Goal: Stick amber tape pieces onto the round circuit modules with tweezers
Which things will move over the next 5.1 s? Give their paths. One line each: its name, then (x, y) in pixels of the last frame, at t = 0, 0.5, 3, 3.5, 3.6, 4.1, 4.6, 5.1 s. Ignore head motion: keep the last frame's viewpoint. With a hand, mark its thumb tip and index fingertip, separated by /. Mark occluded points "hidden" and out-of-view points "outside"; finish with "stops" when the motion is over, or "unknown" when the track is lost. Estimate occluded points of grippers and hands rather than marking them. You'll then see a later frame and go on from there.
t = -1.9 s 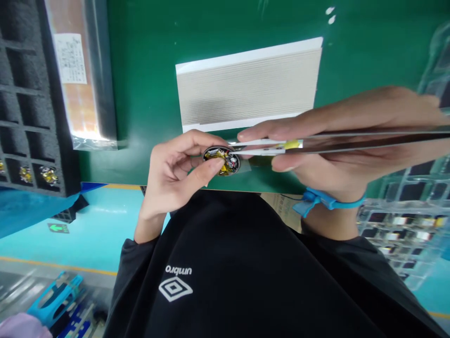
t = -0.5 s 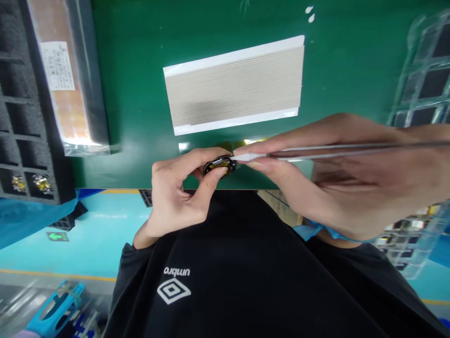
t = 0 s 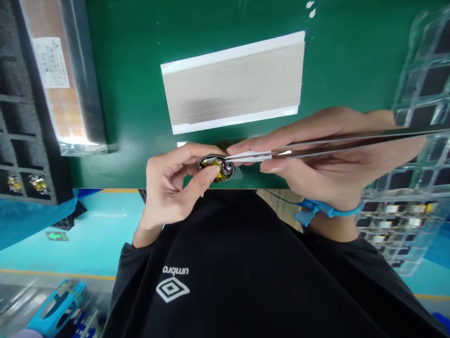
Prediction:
white-tipped metal tweezers: (327, 146) (325, 150) hidden hidden hidden (362, 151) (386, 157) (384, 168)
round circuit module: (216, 168) (218, 173) outside outside outside outside stops
left hand: (224, 172)/(231, 160) (228, 179)/(233, 165) outside outside outside outside/(10, 9) outside outside

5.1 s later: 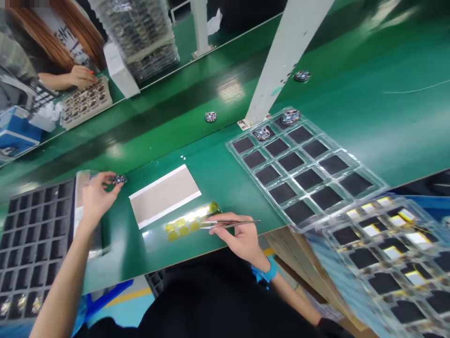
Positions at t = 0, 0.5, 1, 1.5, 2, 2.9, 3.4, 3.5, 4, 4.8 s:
white-tipped metal tweezers: (229, 223) (237, 216) (230, 218) (193, 225) (189, 223) (187, 220) (168, 219) (166, 219) (171, 221) (177, 221)
round circuit module: (120, 179) (120, 190) stops
round circuit module: (210, 116) (210, 116) (147, 173) (152, 250) (164, 248) (169, 247) (158, 250) (147, 245) (144, 236) (139, 236)
amber tape piece: hidden hidden hidden hidden (165, 228) (165, 228) (147, 230) (146, 226) (151, 234) (156, 222)
left hand: (123, 177)/(118, 174) (199, 126)/(202, 123) (156, 170)/(149, 176) (157, 249)/(155, 250) (166, 247)/(168, 250) (169, 247)/(173, 247) (164, 248)/(163, 246) (156, 244)/(153, 237) (148, 240)/(156, 222) (150, 234)/(148, 230)
right hand: (211, 225)/(206, 219) (219, 212)/(213, 205) (215, 214)/(211, 210) (174, 225)/(181, 228) (175, 224)/(179, 229) (170, 228)/(177, 226) (155, 225)/(166, 218) (153, 223)/(165, 216) (155, 223)/(172, 221) (168, 218)/(178, 220)

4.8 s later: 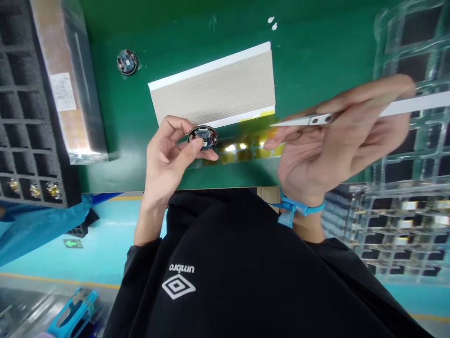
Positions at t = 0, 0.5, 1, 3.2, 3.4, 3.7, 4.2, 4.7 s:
white-tipped metal tweezers: (355, 114) (348, 117) (311, 125) (313, 131) (315, 132) (317, 130) (342, 109) (237, 134)
round circuit module: (202, 138) (217, 132) (226, 138) (228, 146) (228, 145) (227, 143) (219, 145) (214, 147)
amber tape piece: (256, 115) (251, 126) (230, 133) (228, 146) (227, 145) (227, 143) (219, 146) (210, 152)
left hand: (211, 143)/(199, 138) (219, 137)/(206, 127) (231, 144)/(225, 122) (244, 167)/(231, 127) (244, 167)/(233, 126) (246, 164)/(232, 125) (222, 144)/(213, 132) (212, 156)/(213, 135)
right hand: (361, 90)/(305, 122) (333, 103)/(300, 122) (290, 112)/(272, 124) (276, 127)/(262, 140) (278, 122)/(263, 139) (279, 123)/(264, 140) (361, 100)/(307, 106) (202, 148)/(218, 151)

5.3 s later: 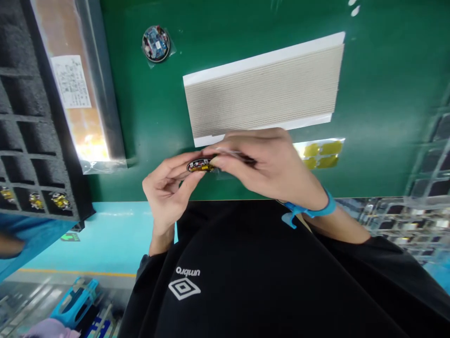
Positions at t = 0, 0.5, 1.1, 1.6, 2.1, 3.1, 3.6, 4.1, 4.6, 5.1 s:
white-tipped metal tweezers: (236, 155) (267, 145) (262, 133) (261, 132) (261, 128) (392, 220) (373, 211) (363, 220) (266, 128) (266, 129)
round circuit module: (201, 165) (202, 154) (200, 154) (200, 152) (198, 153) (231, 161) (237, 169) (234, 169) (192, 149) (197, 152)
amber tape piece: (203, 168) hidden hidden hidden hidden (237, 160) (244, 169) (241, 167) hidden hidden
left hand: (205, 173)/(198, 152) (203, 154)/(207, 154) (203, 152)/(206, 152) (203, 152)/(206, 152) (203, 152)/(204, 153) (239, 157)/(212, 165) (262, 154)/(214, 172) (262, 159)/(222, 175) (195, 149)/(191, 154) (201, 152)/(202, 156)
right hand: (212, 155)/(203, 159) (232, 157)/(232, 151) (225, 146)/(219, 138) (223, 146)/(219, 137) (221, 137)/(220, 138) (296, 212)/(244, 189) (274, 204)/(250, 189) (258, 206)/(246, 200) (225, 143)/(221, 137) (224, 140)/(220, 136)

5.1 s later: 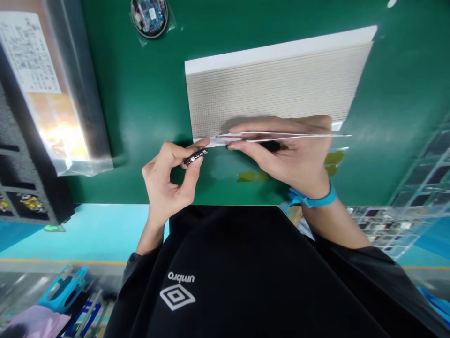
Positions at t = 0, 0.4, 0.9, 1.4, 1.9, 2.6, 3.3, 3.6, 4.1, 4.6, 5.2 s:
white-tipped metal tweezers: (278, 137) (289, 115) (353, 121) hidden hidden hidden hidden hidden hidden hidden (289, 147)
round circuit module: (195, 157) (199, 154) (195, 160) (233, 165) (236, 163) (238, 164) (243, 169) (241, 167) (246, 166) (244, 171) (202, 157)
amber tape piece: hidden hidden (202, 158) (240, 163) (242, 163) (244, 163) (250, 168) (248, 167) (253, 165) (250, 169) hidden
left hand: (200, 156)/(201, 163) (203, 153)/(201, 160) (211, 156)/(187, 161) (255, 155)/(209, 163) (258, 150)/(212, 162) (259, 152)/(212, 166) (267, 154)/(214, 170) (256, 159)/(213, 169) (269, 149)/(212, 172) (283, 153)/(208, 174) (207, 158)/(209, 159)
right hand: (227, 144)/(223, 140) (231, 131)/(233, 146) (261, 141)/(255, 137) (307, 191)/(256, 176) (307, 213)/(257, 189) (316, 220)/(266, 199) (326, 208)/(275, 179) (330, 198)/(271, 175) unknown

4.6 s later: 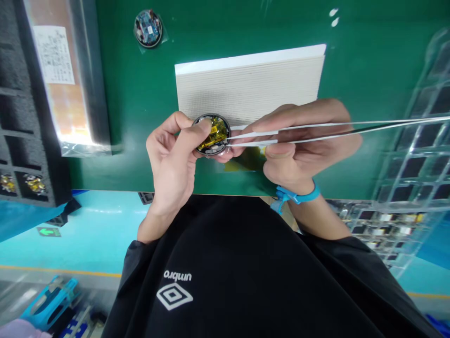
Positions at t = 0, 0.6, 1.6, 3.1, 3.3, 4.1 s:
white-tipped metal tweezers: (327, 131) (256, 127) (253, 109) (316, 178) (319, 181) hidden
round circuit module: (211, 135) (188, 140) (186, 138) (228, 144) stops
amber tape piece: (215, 133) hidden hidden (230, 145) stops
left hand: (226, 106)/(188, 146) (193, 142)/(193, 141) (190, 138)/(189, 138) (233, 151)/(248, 126) (235, 151)/(253, 131) (236, 151)/(249, 135)
right hand: (263, 144)/(234, 128) (212, 138)/(209, 126) (213, 120)/(213, 127) (241, 169)/(243, 147) (239, 171)/(241, 146) unknown

